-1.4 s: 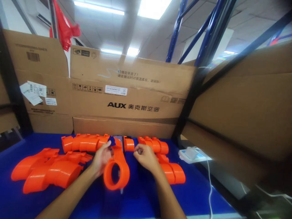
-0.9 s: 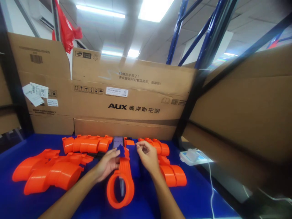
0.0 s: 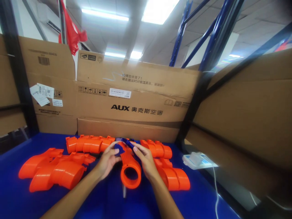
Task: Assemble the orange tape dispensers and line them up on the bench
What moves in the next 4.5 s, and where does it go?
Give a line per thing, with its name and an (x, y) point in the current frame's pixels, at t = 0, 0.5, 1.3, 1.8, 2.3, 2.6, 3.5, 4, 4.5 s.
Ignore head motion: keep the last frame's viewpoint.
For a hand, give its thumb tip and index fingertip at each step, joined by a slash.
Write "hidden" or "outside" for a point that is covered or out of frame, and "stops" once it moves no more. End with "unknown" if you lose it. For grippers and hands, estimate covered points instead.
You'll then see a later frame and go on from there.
orange tape dispenser: (130, 168) (132, 160) (126, 155) (123, 149) (121, 149) (126, 150) (123, 147) (144, 142) (141, 146)
blue plastic dispenser cover: (125, 144) (125, 145) (131, 153) (129, 154) (128, 153) (134, 150) (117, 141) hidden hidden
left hand: (119, 150)/(121, 143) (119, 147)/(118, 141) (117, 151)/(117, 137) (120, 150)/(115, 139) (119, 147)/(115, 139) (118, 152)/(118, 138) (112, 140)/(114, 144) (115, 143)/(120, 141) (116, 145)/(121, 145)
right hand: (133, 147)/(130, 141) (133, 150)/(132, 142) (128, 160)/(129, 145) (128, 159)/(130, 143) (127, 159)/(130, 143) (133, 155)/(135, 141) (129, 156)/(132, 144) (143, 142)/(146, 144) (139, 144)/(146, 142)

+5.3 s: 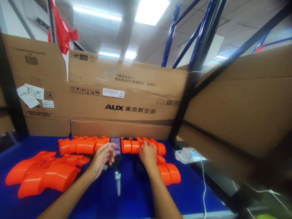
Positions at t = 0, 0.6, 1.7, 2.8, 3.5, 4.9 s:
orange tape dispenser: (142, 142) (145, 136) (110, 152) (113, 165) (116, 172) (118, 173)
left hand: (111, 144)/(115, 145) (111, 145)/(116, 145) (105, 144)/(107, 140) (110, 147)/(112, 144) (116, 150)/(118, 148) (117, 152)/(121, 146)
right hand: (142, 146)/(144, 141) (143, 141)/(146, 138) (122, 166)/(120, 165) (127, 148)/(125, 143) (130, 146)/(128, 142) (125, 152)/(131, 136)

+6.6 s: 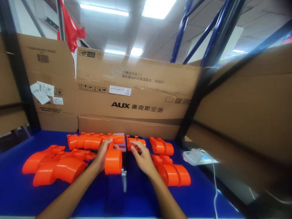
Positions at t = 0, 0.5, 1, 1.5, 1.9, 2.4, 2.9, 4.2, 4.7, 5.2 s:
orange tape dispenser: hidden (110, 155) (114, 159) (124, 167) (123, 169) (116, 169) (116, 169) (119, 171) stops
blue plastic dispenser cover: hidden hidden hidden hidden hidden hidden hidden (131, 147) (131, 153) (132, 154)
black plastic clip: hidden (125, 156) (129, 151) (128, 143) (127, 144) (121, 144) stops
right hand: (132, 147)/(129, 143) (123, 167)/(122, 162) (131, 153)/(130, 151) (134, 147)/(132, 142) (132, 148)/(129, 142) (139, 143)/(135, 141) (140, 158)/(137, 155) (130, 148)/(133, 148) (130, 151)/(133, 154) (129, 151)/(130, 150)

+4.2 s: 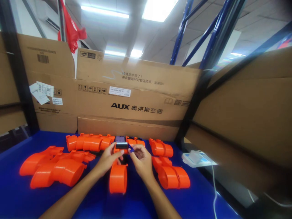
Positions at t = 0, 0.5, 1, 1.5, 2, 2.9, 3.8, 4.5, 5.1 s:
orange tape dispenser: (118, 173) (118, 174) (118, 173) (118, 180) (117, 184) (125, 171) (129, 175) (133, 162) (132, 160)
blue plastic dispenser cover: (130, 148) (131, 154) (132, 155) (128, 149) (126, 151) (117, 144) (124, 145) (129, 148) (128, 148)
left hand: (124, 150)/(123, 146) (125, 151)/(124, 147) (123, 149)/(123, 145) (126, 152)/(124, 139) (126, 153)/(128, 145) (117, 145)/(123, 141) (118, 151)/(124, 142) (121, 152)/(120, 140) (122, 151)/(120, 139)
right hand: (130, 149)/(133, 150) (129, 153)/(132, 155) (129, 153)/(130, 151) (135, 146)/(131, 139) (128, 148)/(127, 148) unknown

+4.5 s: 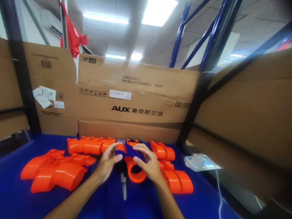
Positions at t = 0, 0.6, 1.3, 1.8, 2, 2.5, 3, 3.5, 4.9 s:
orange tape dispenser: (134, 166) (133, 164) (126, 155) (122, 153) (121, 153) (121, 153) (122, 153) (131, 170) (154, 144)
blue plastic dispenser cover: (129, 151) (129, 151) (132, 157) (130, 157) (130, 157) (129, 156) (129, 154) (130, 151) hidden
left hand: (122, 155)/(120, 143) (122, 154)/(120, 142) (122, 156)/(120, 139) (121, 153)/(118, 145) (121, 153)/(117, 145) (120, 152)/(116, 145) (120, 153)/(118, 142) (122, 155)/(122, 146) (114, 145)/(117, 145)
right hand: (134, 156)/(133, 148) (133, 155)/(133, 147) (130, 163)/(132, 146) (129, 163)/(130, 145) (128, 163)/(130, 146) (127, 163)/(130, 146) (129, 160)/(133, 144) (138, 153)/(130, 151) (152, 142)/(160, 140)

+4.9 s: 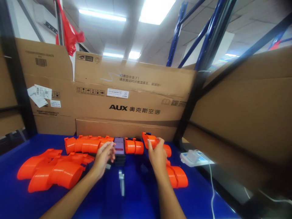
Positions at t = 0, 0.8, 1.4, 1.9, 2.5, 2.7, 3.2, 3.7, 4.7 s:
orange tape dispenser: (151, 142) (148, 144) (148, 148) (148, 148) (148, 148) (148, 148) (148, 148) (148, 148) hidden
orange tape dispenser: (170, 176) (170, 176) (170, 176) (162, 173) (145, 152) (124, 150) (110, 156) (112, 157) (116, 163)
left hand: (112, 143)/(115, 144) (115, 145)/(117, 147) (116, 147)/(118, 148) (117, 147)/(119, 149) (118, 148)/(120, 147) (118, 149)/(120, 144) (112, 142)/(114, 148) (112, 143)/(113, 148) (118, 147)/(120, 147)
right hand: (149, 140)/(157, 137) (147, 142)/(152, 140) (152, 149)/(156, 147) (160, 164)/(165, 163) (153, 150)/(159, 148) (132, 152)/(137, 147) (129, 157)/(129, 156) (123, 170)/(122, 167) (133, 142)/(134, 138)

